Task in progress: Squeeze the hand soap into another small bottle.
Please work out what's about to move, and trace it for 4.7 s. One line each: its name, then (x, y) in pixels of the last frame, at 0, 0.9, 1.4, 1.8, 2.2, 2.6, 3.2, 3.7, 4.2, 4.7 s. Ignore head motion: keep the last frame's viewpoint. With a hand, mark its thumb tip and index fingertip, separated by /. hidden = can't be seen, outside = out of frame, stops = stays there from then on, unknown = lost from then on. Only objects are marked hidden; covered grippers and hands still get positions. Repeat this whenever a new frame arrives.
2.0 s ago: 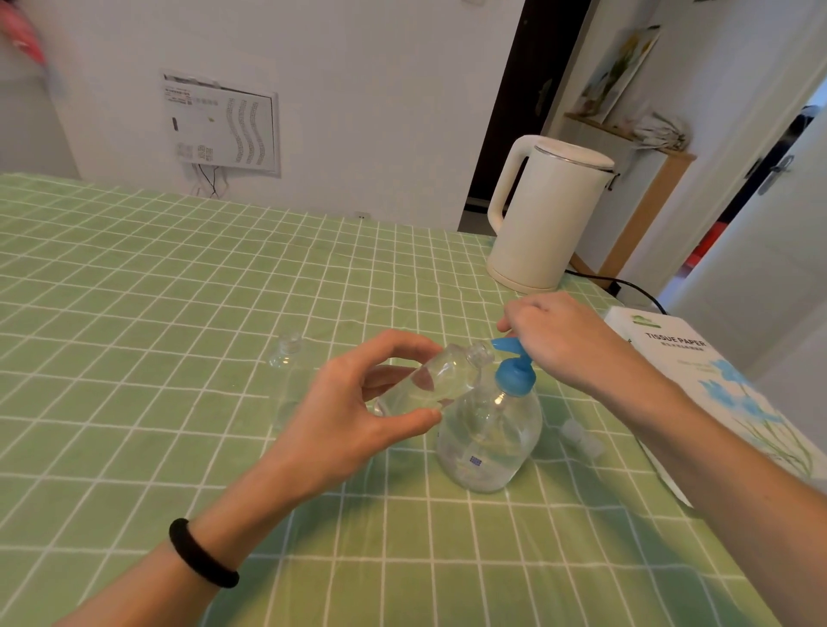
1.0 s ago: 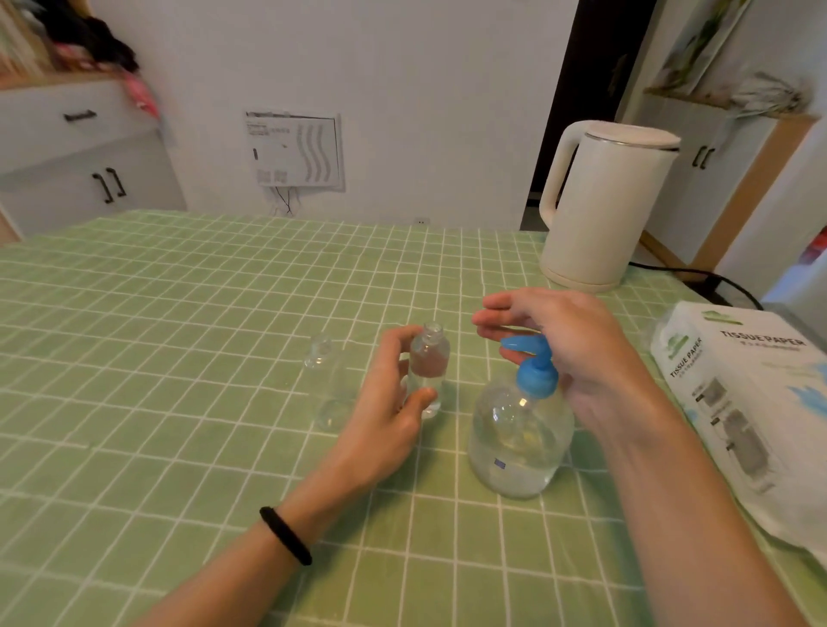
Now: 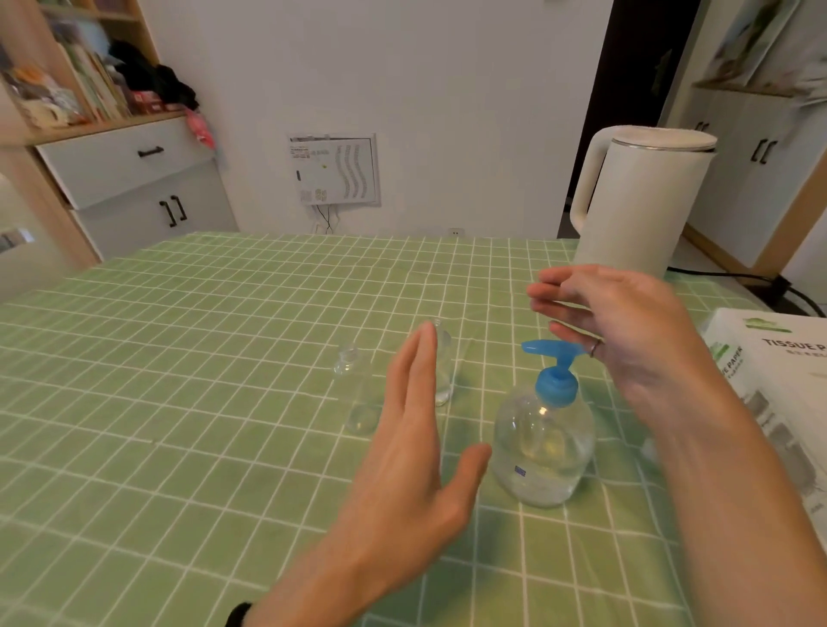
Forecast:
small clear plastic bottle: (357, 390) (428, 369) (452, 369) (466, 371) (469, 378) (461, 382) stops
left hand: (487, 440)/(431, 318) (461, 402)/(437, 341) (476, 390)/(466, 336) (487, 397)/(485, 338) (468, 407)/(494, 338) (463, 403)/(482, 342) (465, 406)/(476, 347) (463, 405)/(472, 348) stops
right hand: (562, 293)/(539, 278) (555, 281)/(530, 271) (554, 283)/(524, 281) (535, 292)/(513, 300) (531, 274)/(509, 298) (534, 325)/(499, 324) (531, 331)/(496, 333) stops

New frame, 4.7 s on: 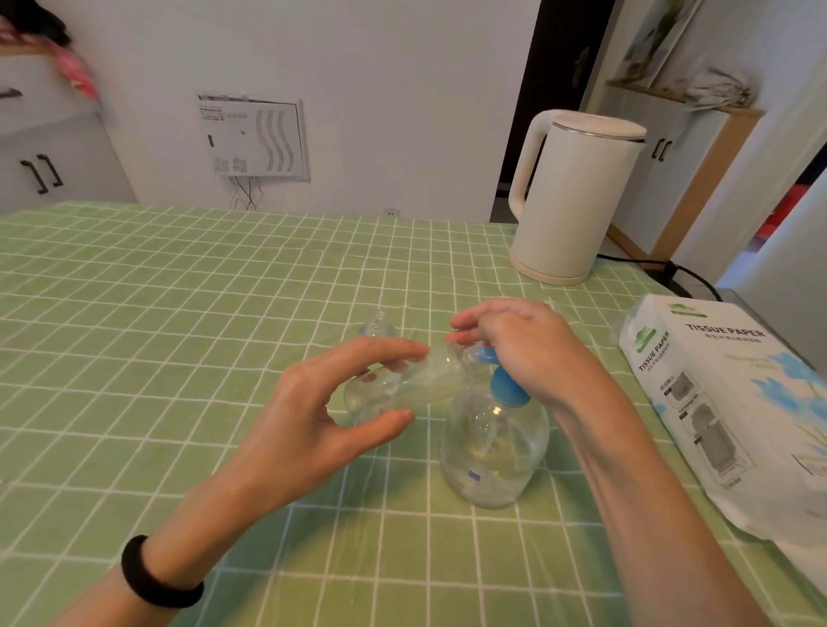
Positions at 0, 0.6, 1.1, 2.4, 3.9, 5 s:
right hand: (484, 322)/(447, 324) (488, 321)/(453, 318) (485, 319)/(451, 320) (486, 314)/(452, 317) (488, 307)/(454, 315) (488, 312)/(452, 307)

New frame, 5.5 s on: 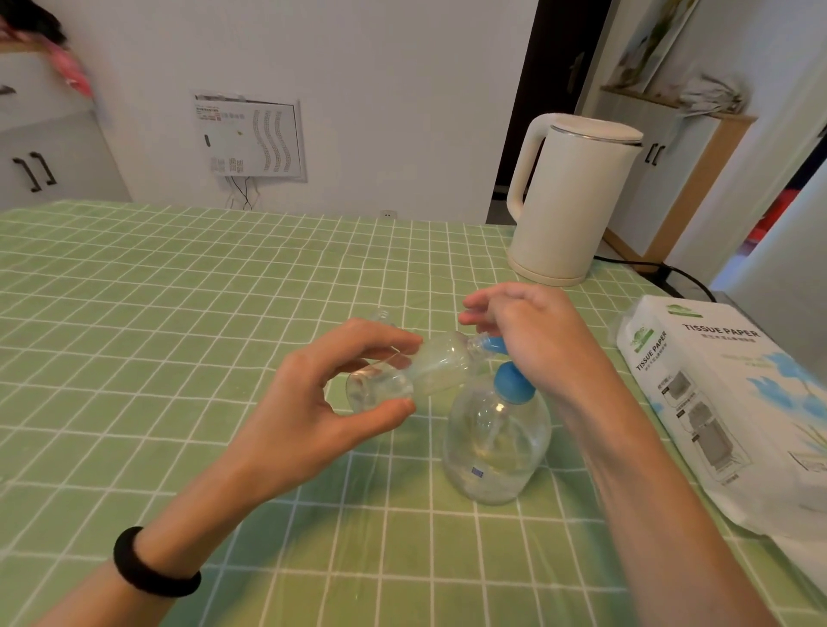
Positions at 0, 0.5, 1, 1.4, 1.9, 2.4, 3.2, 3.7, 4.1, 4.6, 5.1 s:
right hand: (495, 306)/(458, 303) (494, 307)/(461, 303) (492, 304)/(462, 301) (492, 307)/(460, 303) (493, 316)/(459, 309) (488, 321)/(453, 316) (491, 306)/(459, 304) (492, 299)/(463, 306) (488, 306)/(461, 307) (489, 314)/(454, 312) (485, 317)/(449, 317)

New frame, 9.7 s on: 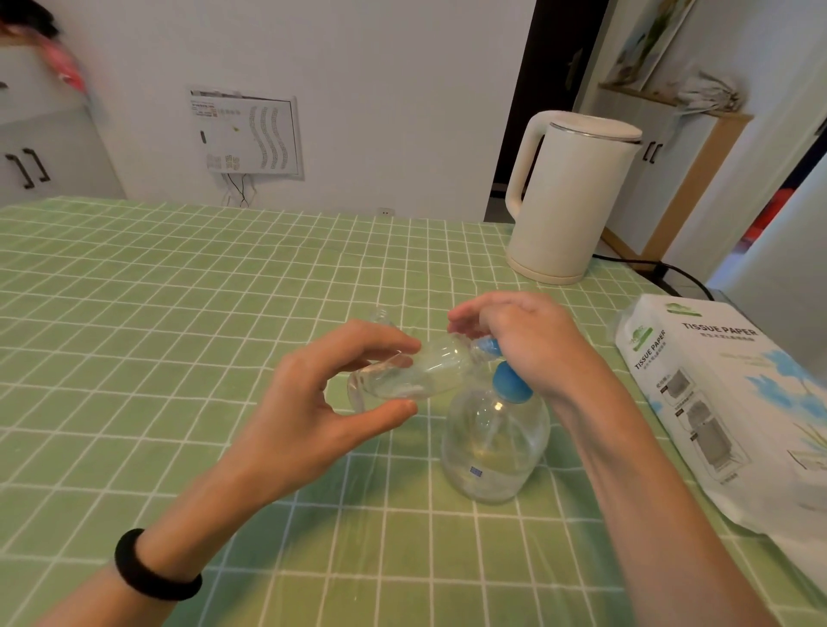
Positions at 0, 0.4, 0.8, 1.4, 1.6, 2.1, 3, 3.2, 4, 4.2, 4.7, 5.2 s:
right hand: (485, 317)/(445, 318) (486, 301)/(452, 307) (485, 316)/(450, 318) (486, 310)/(448, 318) (487, 306)/(449, 314) (486, 306)/(451, 312) (485, 312)/(449, 317) (486, 305)/(449, 311) (481, 321)/(469, 333) (482, 306)/(466, 321) (483, 304)/(460, 320) (482, 311)/(446, 306)

